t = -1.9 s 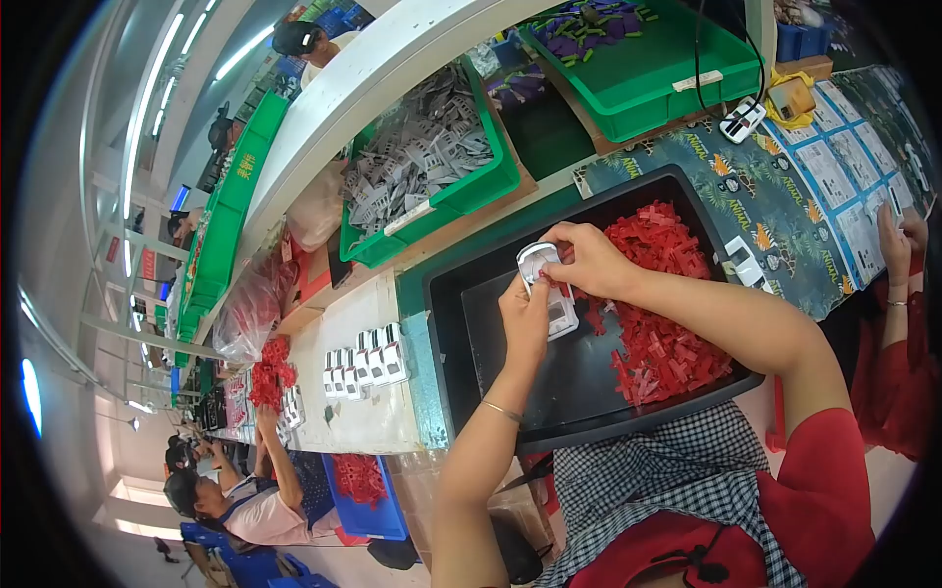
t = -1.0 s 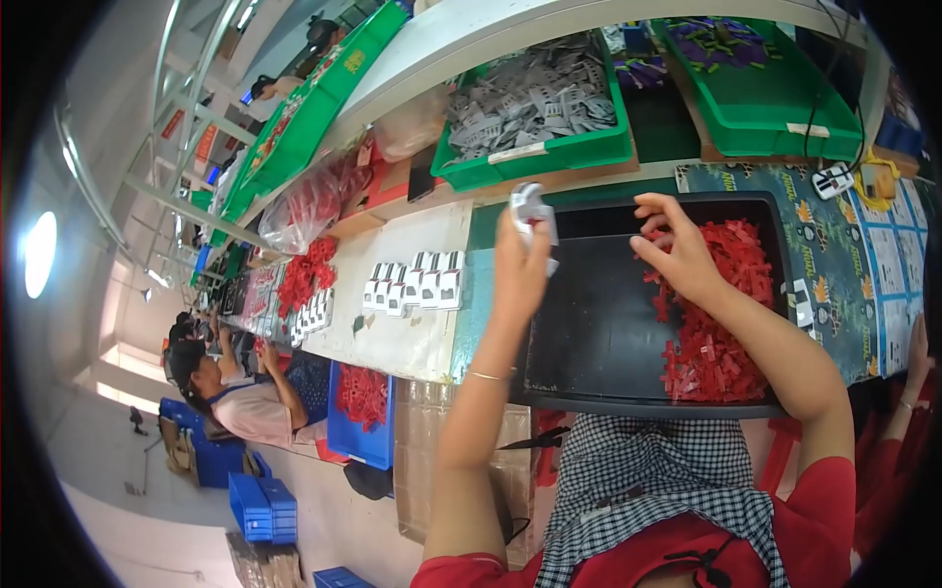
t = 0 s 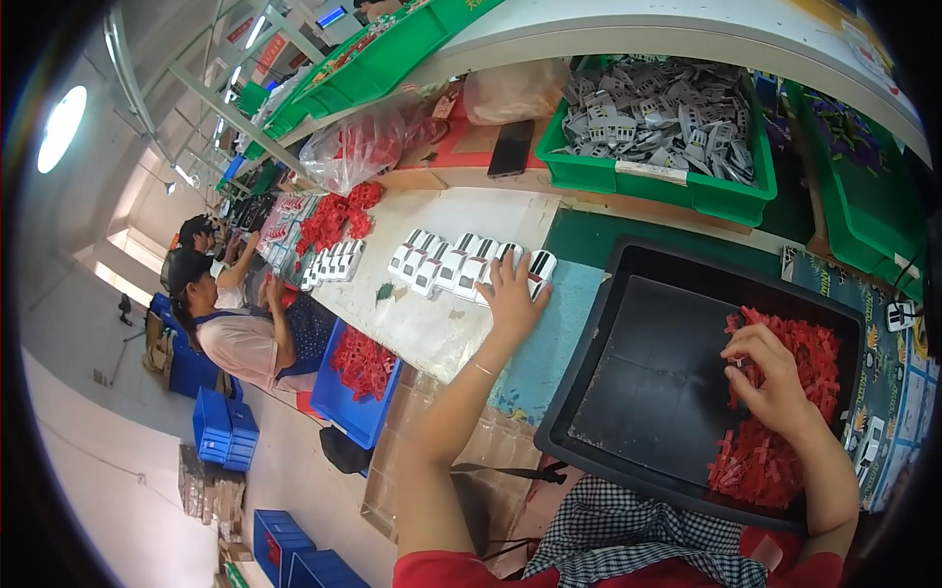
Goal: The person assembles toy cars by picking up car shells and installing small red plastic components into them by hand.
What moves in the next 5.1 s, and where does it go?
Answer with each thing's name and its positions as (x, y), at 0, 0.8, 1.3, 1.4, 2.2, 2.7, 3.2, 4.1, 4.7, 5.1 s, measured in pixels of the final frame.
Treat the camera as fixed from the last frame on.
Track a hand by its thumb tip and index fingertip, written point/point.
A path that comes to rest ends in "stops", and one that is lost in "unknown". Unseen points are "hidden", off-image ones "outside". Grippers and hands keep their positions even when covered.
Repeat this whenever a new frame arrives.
white toy car shell: (536, 275) (486, 264) (460, 259) stops
white toy car shell: (868, 445) (868, 445) (877, 468) (865, 462) (705, 293) (709, 308) (735, 340) (728, 345) (724, 353) (724, 355)
small red plastic component: hidden hidden hidden hidden hidden (751, 328) (736, 328) (732, 332) (732, 340) (732, 341)
left hand: (546, 290)/(525, 257) (544, 244)/(527, 207) (863, 469)/(887, 472) (853, 466)/(876, 469) (702, 279)/(722, 278) (705, 283)/(724, 291) (730, 318)/(746, 316) (733, 332)/(744, 324) (732, 343)/(737, 340) (731, 347)/(733, 339)
right hand: (735, 371)/(734, 355) (692, 459)/(683, 442) (686, 451)/(680, 439) (693, 424)/(686, 411) (740, 395)/(740, 383) (758, 349)/(760, 340) (746, 345)/(750, 339) (742, 341)/(748, 326) (741, 337)/(748, 310) (736, 340)/(746, 315)

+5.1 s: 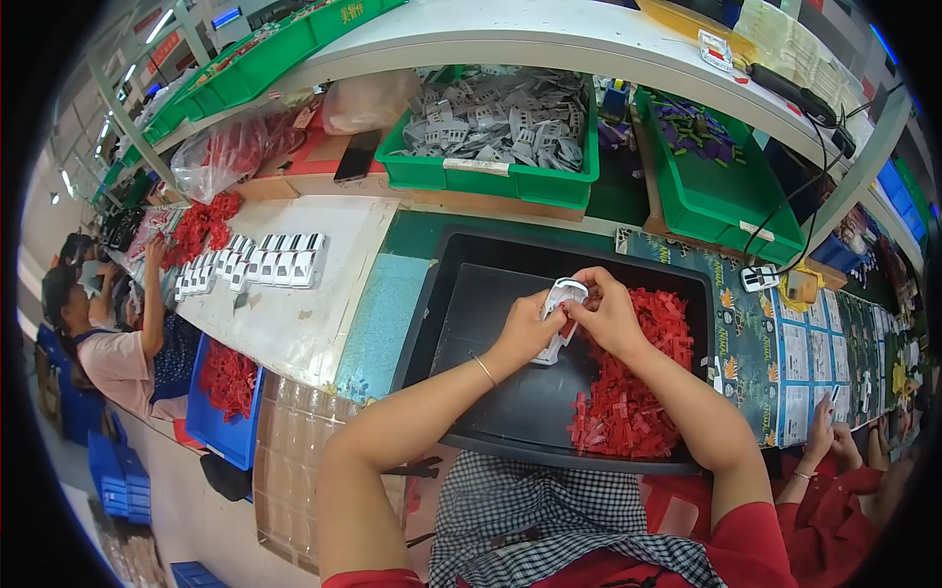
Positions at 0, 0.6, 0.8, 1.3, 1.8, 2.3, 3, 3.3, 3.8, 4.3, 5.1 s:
white toy car shell: (558, 320) (379, 246) (350, 243) (328, 263) stops
white toy car shell: (715, 376) (715, 376) (715, 376) (715, 376) (715, 376) (715, 376) (715, 376) (715, 376) (715, 376) (702, 364) (586, 272)
left hand: (563, 312)/(566, 307) (380, 234)/(375, 227) (370, 254)/(341, 228) (413, 245)/(396, 210) (768, 430)/(790, 416) (746, 443)/(774, 409) (710, 384)/(728, 325) (680, 358)/(689, 292) (722, 387)/(740, 350) (705, 399)/(713, 389) (565, 254)/(611, 257)
right hand: (567, 305)/(575, 284) (565, 354)/(553, 347) (566, 362)/(554, 357) (562, 352)/(551, 346) (560, 360)/(556, 353) (562, 357)/(553, 353) (562, 358)/(554, 354) (560, 359)/(551, 356) (610, 380)/(602, 363) (554, 358)/(548, 352) (576, 299)/(582, 272)

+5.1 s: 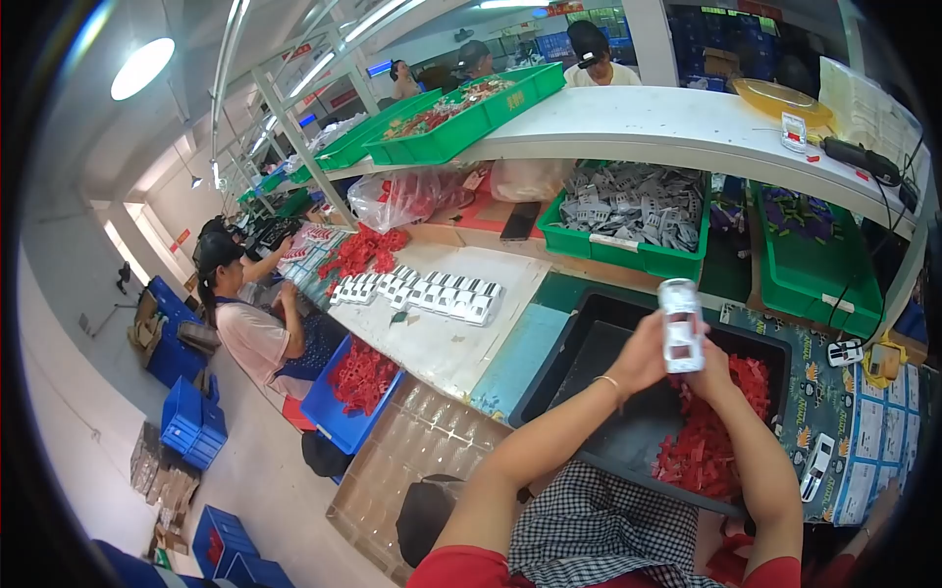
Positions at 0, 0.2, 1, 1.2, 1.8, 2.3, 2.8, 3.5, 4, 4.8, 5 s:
white toy car shell: (680, 325) (655, 312) (679, 341) (679, 342) (679, 344) (681, 355) (681, 354) (544, 284) (502, 296) hidden hidden
small red plastic component: hidden (698, 315) (679, 333) (677, 332) (682, 335) (686, 344) (685, 343) hidden hidden hidden hidden
left hand: (665, 308)/(698, 313) (634, 295)/(662, 292) (671, 323)/(687, 324) (669, 322)/(690, 328) (681, 332)/(690, 328) (683, 345)/(689, 345) (683, 348)/(683, 344) (550, 301)/(534, 273) (510, 300)/(493, 282) (584, 408)/(702, 273) (655, 441)/(733, 287)
right hand: (678, 355)/(685, 334) (705, 324)/(709, 320) (688, 346)/(688, 337) (687, 344)/(687, 338) (689, 341)/(700, 317) (689, 343)/(696, 326) (688, 344)/(694, 331) (658, 468)/(648, 448) (665, 443)/(664, 431) (675, 414)/(673, 412) (669, 408)/(663, 405)

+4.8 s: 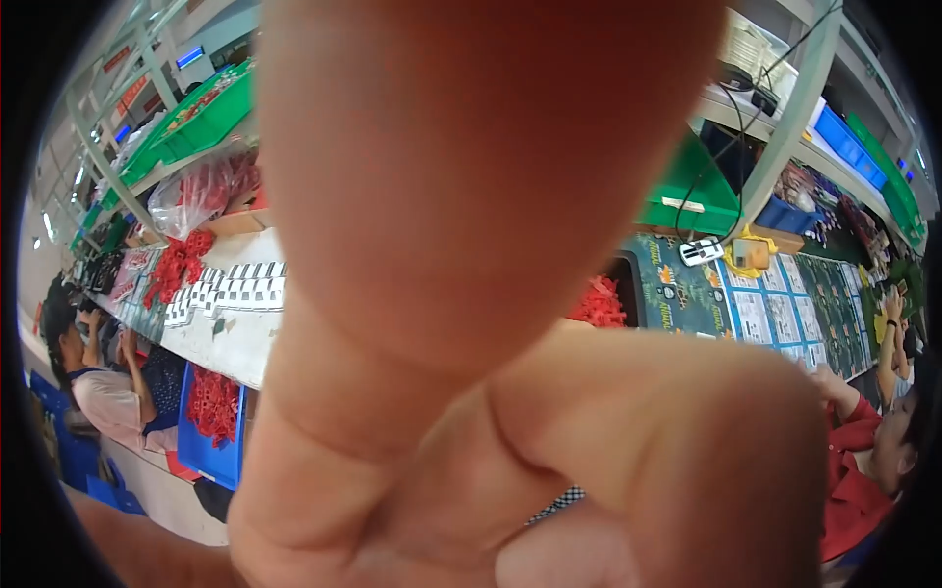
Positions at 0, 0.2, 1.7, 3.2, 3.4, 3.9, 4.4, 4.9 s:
white toy car shell: (703, 364) (703, 364) (381, 301) (471, 279) (489, 291) stops
left hand: (137, 500)/(282, 155) outside/(374, 158) (423, 326)/(373, 257) (455, 260)/(471, 258) (474, 269)/(494, 273) (473, 271)/(493, 272) (478, 272)/(497, 273) (487, 281)/(497, 277)
right hand: (518, 353)/(516, 351) (510, 348)/(502, 346) (499, 382)/(495, 374) (488, 296)/(487, 290) (494, 290)/(493, 284) (496, 296)/(495, 291) (497, 290)/(495, 283) (495, 290)/(497, 281)

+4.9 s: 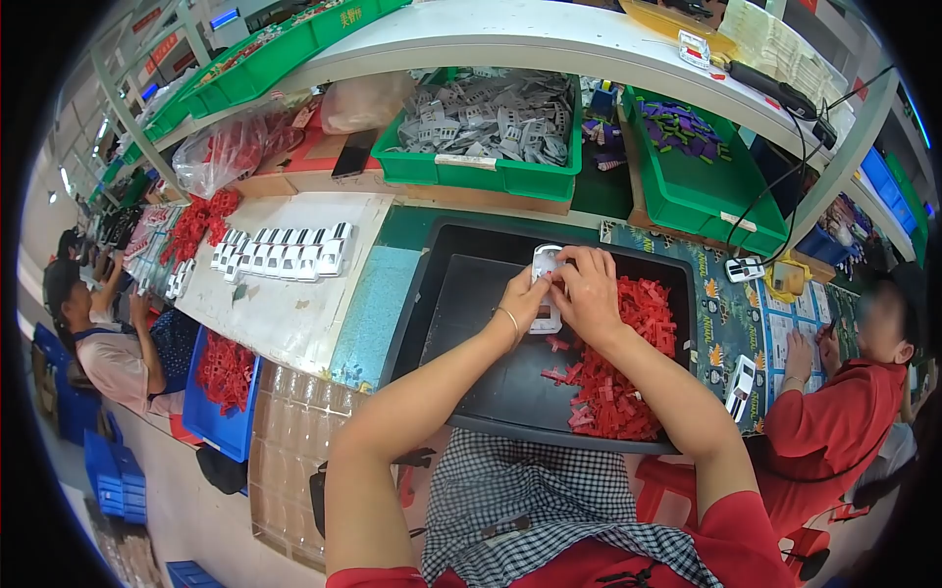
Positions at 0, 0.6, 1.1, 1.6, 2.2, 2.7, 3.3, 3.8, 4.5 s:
white toy car shell: (546, 290) (548, 294) (550, 297) (551, 297) (552, 291) (536, 272) (383, 253) (338, 248) (336, 252)
left hand: (548, 275)/(556, 272) (548, 277)/(556, 274) (551, 285)/(552, 282) (556, 286)/(551, 285) (551, 284)/(549, 276) (535, 263)/(532, 255) (389, 268)/(376, 242) (350, 255)/(329, 239) (546, 232)/(555, 226)
right hand: (556, 286)/(561, 278) (559, 285)/(566, 245) (555, 284)/(557, 262) (557, 285)/(557, 265) (557, 280)/(557, 263) (558, 269)/(555, 254) (535, 372)/(527, 356) (544, 380)/(532, 360) (554, 342)/(551, 340)

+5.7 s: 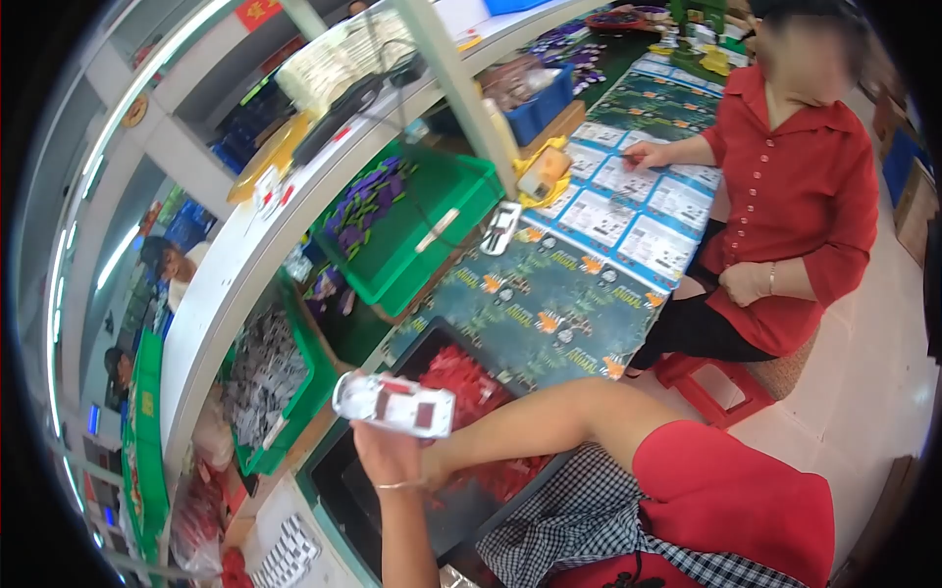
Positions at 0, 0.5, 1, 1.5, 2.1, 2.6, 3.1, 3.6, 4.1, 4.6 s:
white toy car shell: (395, 406) (340, 460) (353, 454) (373, 454) (371, 455) (369, 459) (377, 458) (378, 457) (294, 493) (304, 520)
small red plastic component: hidden hidden (374, 487) (366, 457) (360, 453) (365, 450) (372, 447) (375, 447) hidden hidden
left hand: (356, 418)/(363, 373) (314, 466)/(322, 441) (331, 456)/(344, 436) (353, 449)/(367, 436) (350, 452)/(362, 435) (363, 446)/(367, 438) (372, 448)/(376, 442) (376, 449)/(377, 445) (287, 488)/(281, 476) (312, 517)/(293, 516)
right hand: (440, 481)/(432, 482) (424, 482)/(412, 486) (390, 483)/(378, 480) (378, 454)/(374, 451) (372, 450)/(368, 446) (371, 448)/(347, 425) (372, 443)/(360, 426) (376, 444)/(366, 428) (358, 449)/(344, 426) (377, 478)/(354, 473)

